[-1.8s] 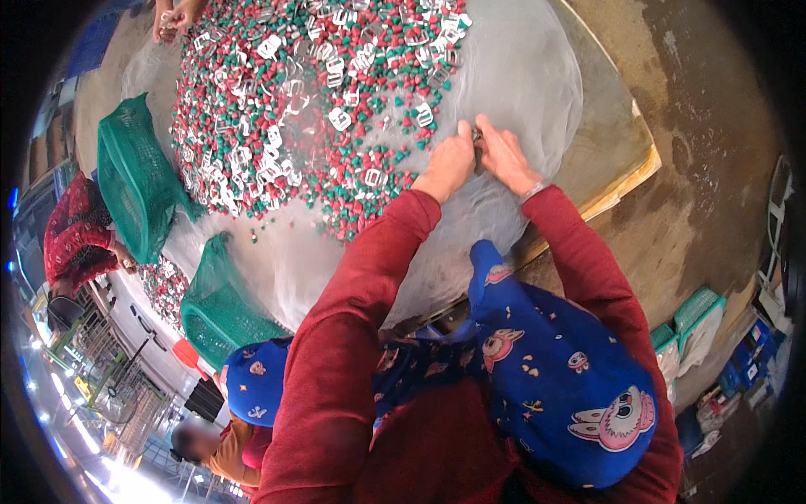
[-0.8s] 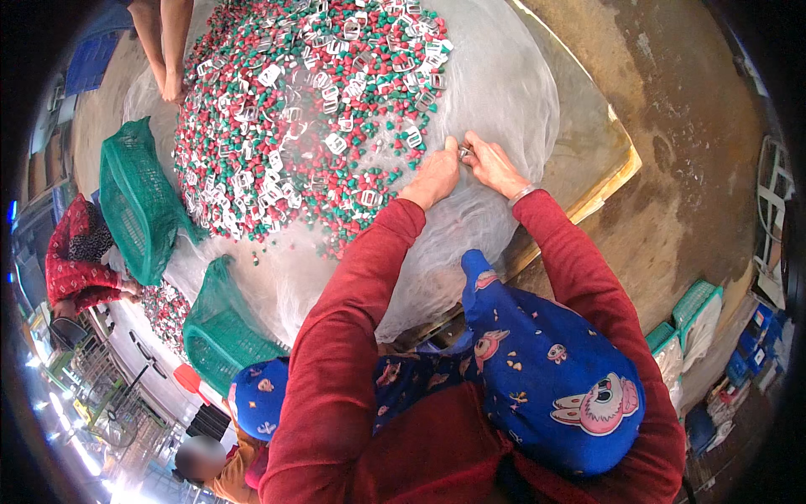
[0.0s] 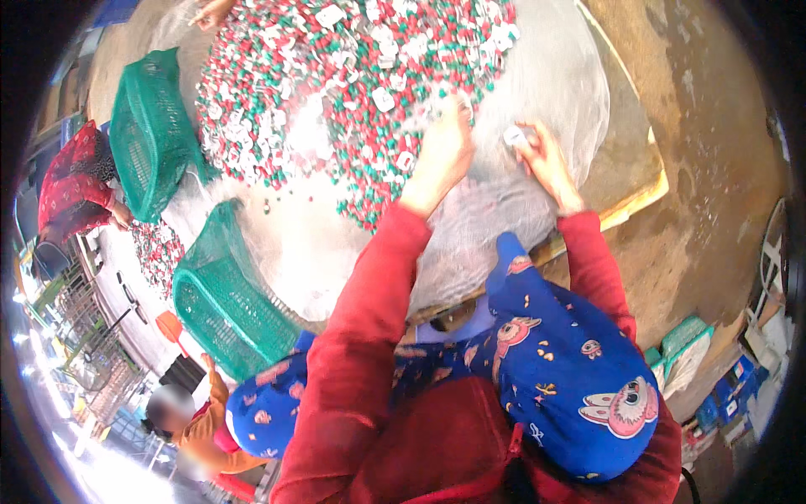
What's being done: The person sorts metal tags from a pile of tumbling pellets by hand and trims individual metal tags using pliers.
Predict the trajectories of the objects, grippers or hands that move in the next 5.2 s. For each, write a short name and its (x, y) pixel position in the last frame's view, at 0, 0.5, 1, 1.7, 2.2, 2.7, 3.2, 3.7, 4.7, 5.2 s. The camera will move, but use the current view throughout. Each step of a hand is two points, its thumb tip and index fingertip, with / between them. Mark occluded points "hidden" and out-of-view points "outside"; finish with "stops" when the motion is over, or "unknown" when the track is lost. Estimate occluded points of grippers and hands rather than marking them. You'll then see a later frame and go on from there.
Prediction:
handful of silver metal tags: (514, 136) (449, 89) hidden hidden hidden (424, 134) hidden hidden (377, 138) (386, 137)
handful of silver metal tags: hidden hidden (392, 143) (359, 161) (334, 176) (325, 176) (316, 176) (321, 177) (330, 180) (309, 199)
left hand: (466, 125)/(464, 105) (409, 159)/(404, 157) (368, 132)/(377, 138) (391, 97)/(388, 95) (312, 168)/(319, 168) (394, 124)/(392, 114) (295, 182)/(307, 154) (325, 142)/(320, 145) (334, 183)/(334, 179) (274, 200)/(290, 197)
right hand: (520, 144)/(520, 130) (454, 56)/(441, 65) (463, 108)/(473, 91) (437, 22)/(434, 4) (417, 146)/(424, 143) (416, 122)/(419, 129) (373, 123)/(363, 104) (410, 162)/(407, 158) (361, 105)/(360, 120) (381, 135)/(381, 128)

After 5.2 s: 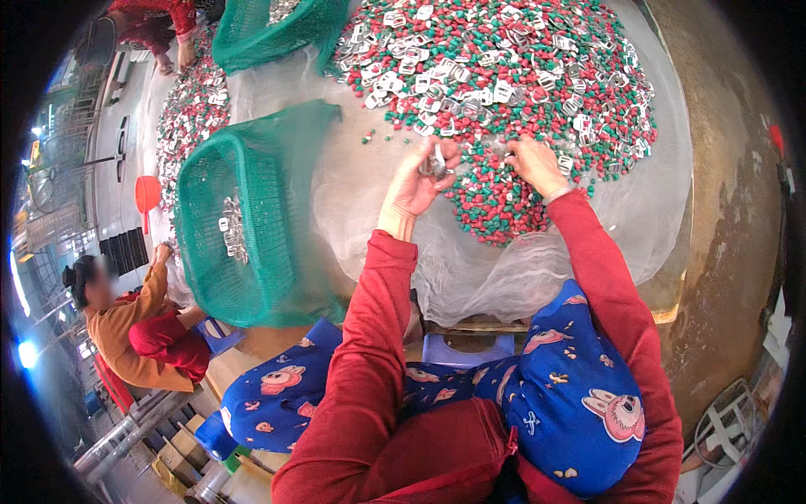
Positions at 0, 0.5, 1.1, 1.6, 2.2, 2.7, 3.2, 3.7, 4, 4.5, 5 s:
handful of silver metal tags: (549, 162) (550, 165) (433, 176) hidden hidden hidden hidden hidden hidden hidden hidden
handful of silver metal tags: (435, 163) (440, 172) (426, 175) (224, 233) hidden hidden hidden hidden hidden hidden hidden
left hand: (426, 139)/(443, 148) (447, 178)/(438, 166) (421, 161)/(430, 160) (195, 237)/(187, 248) (460, 133)/(462, 120) (463, 177)/(465, 165) (503, 159)/(489, 160) (505, 171)/(509, 167) (510, 197)/(504, 178) (478, 142)/(468, 119) (468, 129)/(464, 108)
right hand: (512, 155)/(513, 149) (556, 144)/(543, 142) (464, 165)/(458, 144) (486, 153)/(470, 139) (512, 139)/(505, 128) (494, 180)/(496, 179) (578, 169)/(566, 182) (589, 167)/(585, 154) (592, 164)/(606, 159) (534, 150)/(543, 131) (547, 151)/(556, 134)

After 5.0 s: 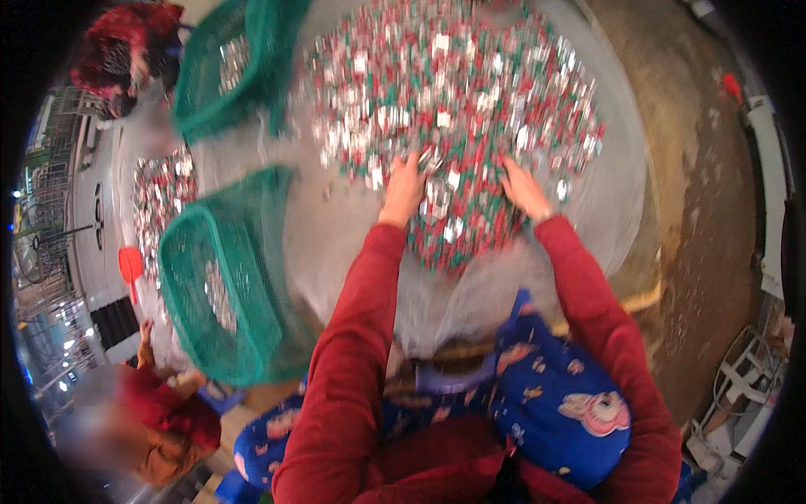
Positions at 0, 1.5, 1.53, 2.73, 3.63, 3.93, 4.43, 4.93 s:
small bunch of silver metal tags: hidden (404, 209) (405, 211) (464, 201) hidden hidden hidden hidden
silver metal tag: hidden (455, 194) (454, 194) (500, 206) (310, 247) hidden hidden hidden
silver slotted metal tag: hidden hidden hidden hidden hidden hidden (563, 116) (570, 216)
left hand: (420, 175)/(413, 157) (402, 185)/(413, 189) (401, 185)/(411, 187) (472, 207)/(466, 198) (215, 272)/(230, 259) (130, 357)/(134, 373) (452, 205)/(458, 188) (438, 168)/(431, 154)
right hand: (497, 180)/(503, 161) (462, 202)/(469, 197) (461, 204)/(468, 198) (487, 203)/(482, 203) (319, 252)/(333, 247) (109, 295)/(106, 279) (575, 113)/(563, 109) (578, 218)/(573, 214)

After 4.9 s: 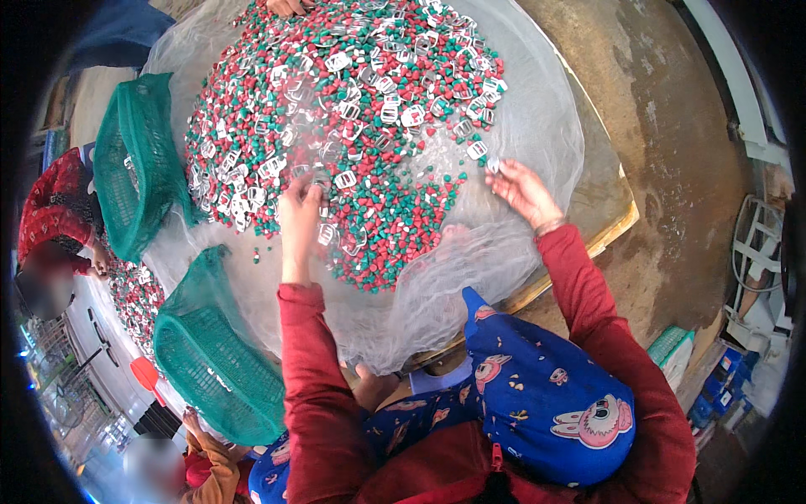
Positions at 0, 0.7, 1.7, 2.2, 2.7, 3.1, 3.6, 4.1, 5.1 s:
silver slotted metal tag: (492, 166) (480, 176) (480, 179) (480, 180) (495, 180) (505, 150) (472, 158) (436, 168) (467, 184)
silver slotted metal tag: hidden (460, 170) (467, 177) hidden hidden hidden hidden (396, 196) (455, 185)
left hand: (321, 190)/(312, 176) (470, 176)/(472, 176) (470, 180)/(459, 181) (470, 183)/(458, 182) (491, 191)/(481, 185) (415, 183)/(428, 190) (306, 229)/(297, 222) (401, 189)/(402, 180) (456, 186)/(449, 184)
right hand: (502, 164)/(496, 162) (485, 181)/(486, 179) (481, 180)/(484, 177) (481, 185)/(483, 181) (487, 178)/(489, 178) (508, 152)/(502, 144) (342, 204)/(330, 195) (446, 166)/(438, 162) (479, 186)/(478, 181)

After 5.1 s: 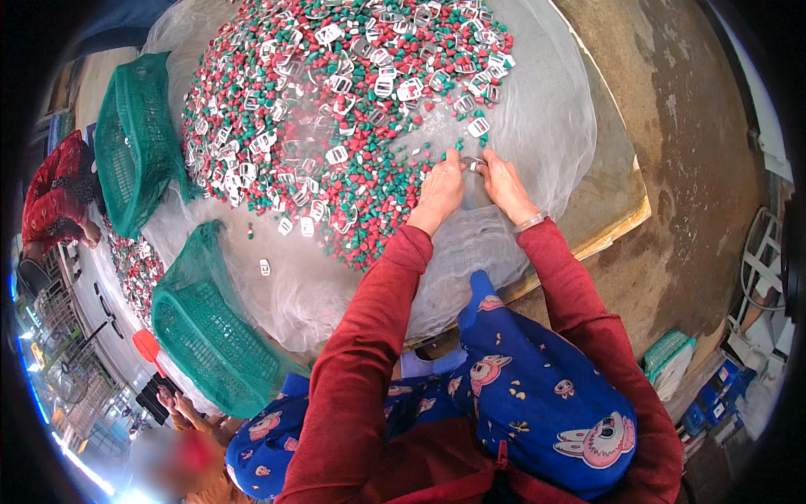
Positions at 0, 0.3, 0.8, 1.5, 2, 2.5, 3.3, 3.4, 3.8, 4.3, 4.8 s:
silver slotted metal tag: (474, 164) (472, 165) (473, 167) (484, 155) (483, 166) (482, 165) (480, 171) (480, 172) (464, 149) hidden hidden
left hand: (461, 166)/(454, 162) (462, 166)/(452, 165) (458, 175)/(454, 167) (456, 169)/(459, 170) (465, 170)/(457, 169) (474, 169)/(466, 168) (484, 168)/(475, 162) (481, 177)/(467, 163) (417, 161)/(435, 158) (409, 178)/(410, 157) (423, 198)/(417, 179)
right hand: (487, 167)/(486, 162) (487, 170)/(484, 165) (486, 175)/(481, 164) (492, 154)/(484, 146) (485, 169)/(484, 158) (487, 171)/(483, 153) (487, 170)/(487, 160) (481, 174)/(474, 162) (464, 148)/(461, 147) (415, 153)/(404, 152) (437, 180)/(416, 179)

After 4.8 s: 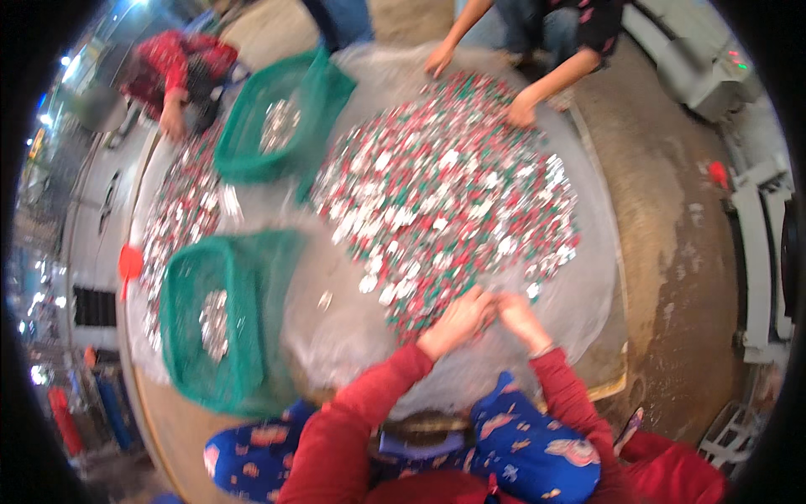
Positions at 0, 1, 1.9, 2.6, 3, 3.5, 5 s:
silver slotted metal tag: hidden (484, 310) (487, 325) (492, 308) (493, 305) (503, 312) (496, 305)
left hand: (494, 312)/(495, 299) (476, 319)/(480, 306) (480, 313)/(475, 306) (385, 297)/(380, 291) (393, 336)/(397, 316) (424, 293)/(428, 293) (369, 303)/(368, 292)
right hand: (498, 308)/(483, 302) (489, 300)/(483, 294) (496, 308)/(488, 309) (497, 308)/(492, 305) (502, 307)/(496, 302) (507, 313)/(504, 308) (502, 302)/(496, 300)

